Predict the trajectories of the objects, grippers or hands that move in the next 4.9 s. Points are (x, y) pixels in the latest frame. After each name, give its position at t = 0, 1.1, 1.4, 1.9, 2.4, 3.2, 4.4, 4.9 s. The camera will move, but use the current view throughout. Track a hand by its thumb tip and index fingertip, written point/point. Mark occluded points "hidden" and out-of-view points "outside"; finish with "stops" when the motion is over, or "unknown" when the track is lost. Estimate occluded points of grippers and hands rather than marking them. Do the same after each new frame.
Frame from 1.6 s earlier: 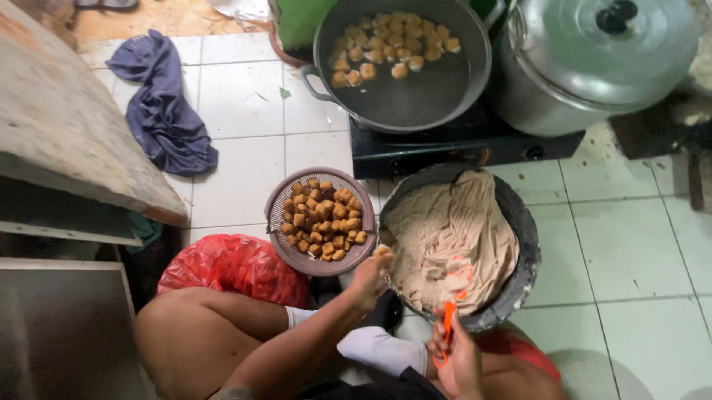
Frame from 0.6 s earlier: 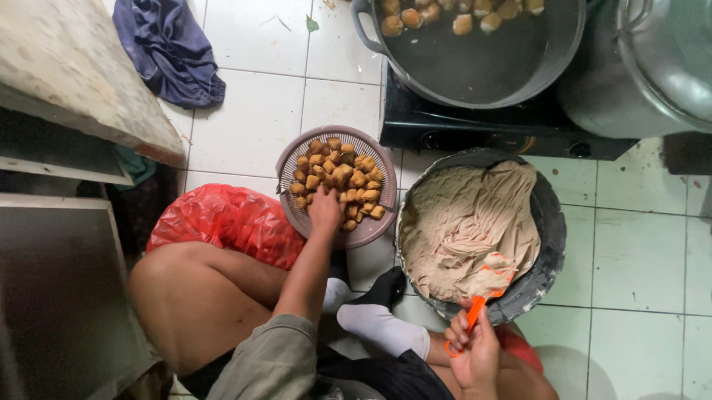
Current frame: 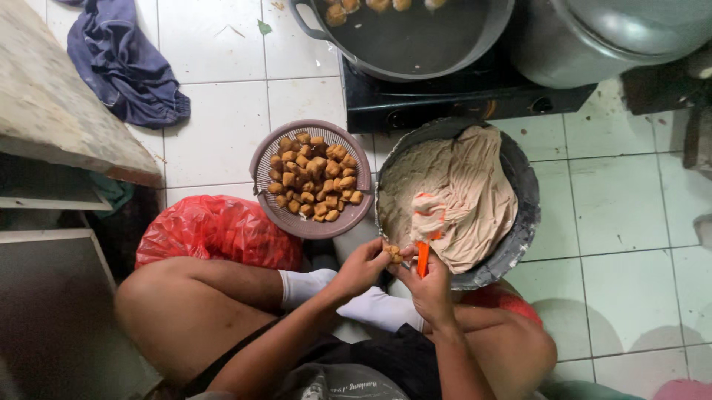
orange plastic spatula: (424, 249) (443, 263) (434, 258) (466, 265) (467, 254) (458, 268) (425, 237) (414, 253)
fried tofu cube: (393, 253) (414, 261) (428, 240) (427, 238) (438, 249) (454, 257) hidden hidden
left hand: (389, 252)/(394, 252) (409, 250)/(411, 252) (416, 244)/(418, 236) (418, 242)/(429, 222) (437, 263)/(440, 232) (452, 258)/(449, 217) (309, 208)/(302, 205) (321, 212)/(317, 205)
right hand: (394, 267)/(404, 257) (426, 267)/(419, 272) (435, 269)/(417, 273) (466, 276)/(464, 272) (470, 269)/(476, 264) (461, 279)/(450, 280) (431, 251)/(428, 237) (421, 259)/(414, 253)

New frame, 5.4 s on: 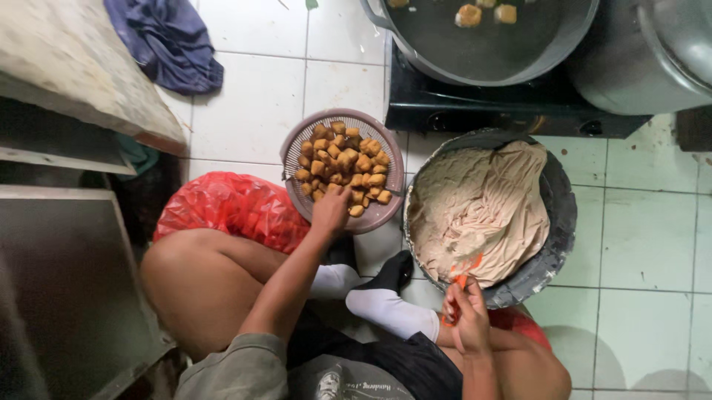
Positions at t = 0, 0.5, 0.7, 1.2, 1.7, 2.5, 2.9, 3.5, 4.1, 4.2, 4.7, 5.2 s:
orange plastic spatula: (462, 280) (465, 268) (472, 276) (464, 275) (457, 281) (465, 285) (465, 265) (454, 275) (458, 277) (446, 279) (459, 270) (464, 284)
fried tofu cube: hidden (430, 272) (442, 273) (439, 273) (358, 209) hidden hidden hidden hidden hidden hidden hidden
fried tofu cube: hidden hidden hidden hidden hidden (362, 166) (430, 273) (432, 275) (430, 257) (429, 247) (445, 259) (434, 270)
left hand: (348, 204)/(353, 190) (424, 273)/(428, 269) (434, 276)/(438, 271) (434, 277)/(433, 274) (362, 209)/(362, 204) (360, 183)/(365, 174) (425, 271)/(434, 269) (424, 276)/(419, 272) (424, 250)/(424, 251) (423, 243)/(423, 241) (440, 272)/(440, 232) (436, 289)/(446, 253)
right hand: (456, 285)/(453, 282) (445, 275)/(441, 268) (447, 286)/(448, 275) (437, 283)/(442, 279) (439, 284)/(437, 279) (448, 292)/(443, 284) (443, 273)/(443, 266) (430, 281)/(431, 275) (443, 283)/(434, 283) (451, 288)/(429, 287) (462, 290)/(461, 279) (469, 305)/(476, 296)

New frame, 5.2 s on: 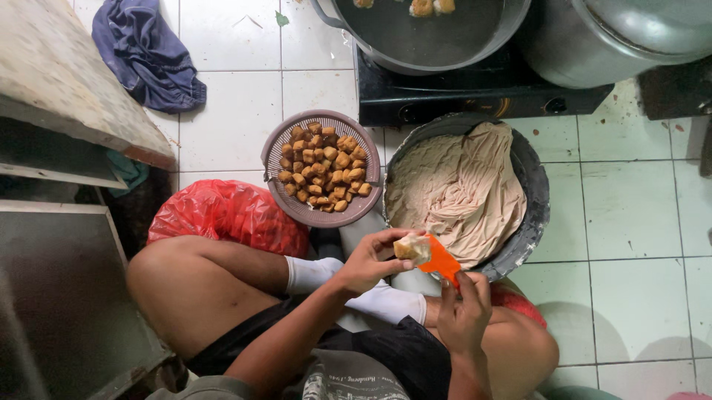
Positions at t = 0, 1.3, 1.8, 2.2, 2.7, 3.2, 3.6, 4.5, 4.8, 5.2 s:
orange plastic spatula: (441, 260) (431, 241) (413, 259) (445, 258) (479, 268) (467, 259) (450, 254) (447, 260) (443, 256) (447, 247)
fried tofu cube: hidden hidden hidden hidden hidden (341, 199) (426, 254) (428, 227) (426, 239) (415, 233)
left hand: (411, 265)/(418, 231) (314, 191)/(307, 174) (316, 192)/(310, 178) (331, 205)/(329, 200) (349, 206)/(344, 190) (343, 201)/(339, 194) (422, 256)/(420, 251) (421, 236)/(425, 228) (419, 243)/(425, 234) (419, 251)/(419, 225)
right hand: (447, 279)/(453, 271) (440, 259)/(439, 247) (423, 266)/(418, 262) (446, 271)/(442, 261) (479, 276)/(475, 270) (462, 264)/(461, 261) (427, 254)/(434, 257) (453, 266)/(429, 267) (443, 267)/(431, 262) (454, 270)/(463, 262)

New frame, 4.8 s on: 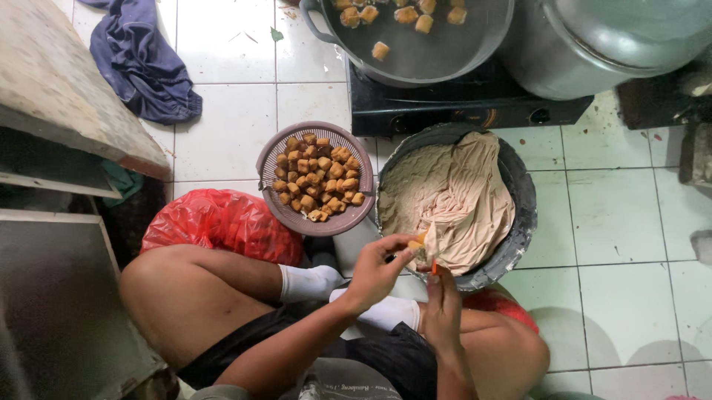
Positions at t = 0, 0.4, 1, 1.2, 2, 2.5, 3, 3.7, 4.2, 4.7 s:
orange plastic spatula: (434, 262) (438, 253) (416, 264) (424, 248) (434, 270) (409, 262) (445, 282) (438, 263) (448, 266) (426, 264)
fried tofu cube: (417, 246) (407, 240) (394, 227) (390, 238) hidden hidden hidden hidden hidden hidden
fried tofu cube: hidden hidden hidden hidden hidden hidden hidden (409, 261) (410, 271) (404, 245)
left hand: (410, 250)/(416, 242) (410, 258)/(410, 232) (392, 233)/(398, 216) (390, 246)/(393, 228) (338, 127)/(356, 121) (308, 190)/(302, 182) (310, 197)/(304, 189) (398, 262)/(412, 256) (403, 268)/(410, 264) (405, 245)/(403, 234)
right hand: (435, 273)/(423, 268) (445, 276)/(453, 268) (432, 287)/(439, 275) (434, 275)/(431, 270) (439, 276)/(429, 279) (417, 266)/(415, 263) (446, 290)/(439, 288) (413, 267)/(416, 265) (424, 271)/(426, 269) (430, 272)/(414, 276)

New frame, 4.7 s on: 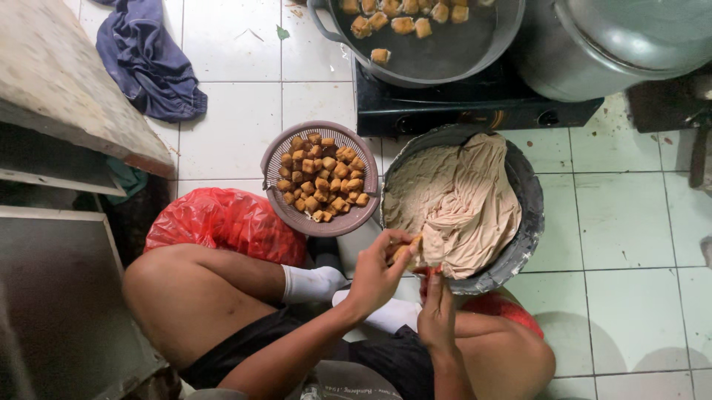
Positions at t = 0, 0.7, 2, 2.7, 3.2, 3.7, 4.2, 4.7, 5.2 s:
orange plastic spatula: (432, 267) (445, 263) (445, 268) (417, 236) (416, 262) (454, 282) (439, 271) (455, 270) (451, 268)
fried tofu cube: (411, 248) (415, 249) (377, 52) hidden hidden hidden hidden hidden hidden
fried tofu cube: hidden hidden hidden hidden hidden hidden (413, 273) (419, 273) (427, 248)
left hand: (412, 248)/(409, 236) (423, 265)/(410, 212) (386, 99)/(364, 66) (299, 207)/(298, 191) (308, 208)/(304, 200) (328, 206)/(322, 201) (413, 267)/(407, 277) (419, 278)/(422, 265) (436, 248)/(435, 238)
right hand: (436, 276)/(419, 279) (447, 281)/(454, 275) (451, 278)/(430, 279) (420, 247)/(418, 237) (420, 272)/(415, 260) (446, 287)/(445, 286) (412, 280)/(419, 271) (436, 275)/(435, 274) (455, 276)/(435, 279)

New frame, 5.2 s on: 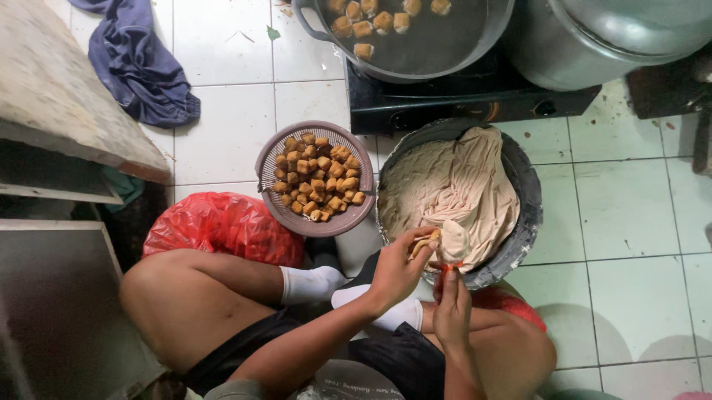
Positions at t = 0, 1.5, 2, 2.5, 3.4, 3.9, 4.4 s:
orange plastic spatula: (449, 263) (452, 255) (454, 257) (439, 254) (440, 263) (459, 263) (458, 251)
fried tofu cube: (424, 244) (438, 234) (408, 70) hidden hidden hidden hidden
fried tofu cube: hidden hidden hidden hidden hidden (323, 210) (432, 244)
left hand: (432, 244)/(431, 235) (433, 243)/(436, 222) (385, 114)/(389, 103) (333, 223)/(334, 224) (316, 211)/(313, 208) (327, 206)/(321, 202) (427, 246)/(421, 236)
right hand: (453, 272)/(433, 275) (460, 275)/(451, 270) (456, 275)/(442, 275) (441, 264)/(436, 256) (442, 271)/(436, 267) (450, 273)/(446, 274) (437, 256)/(439, 251)

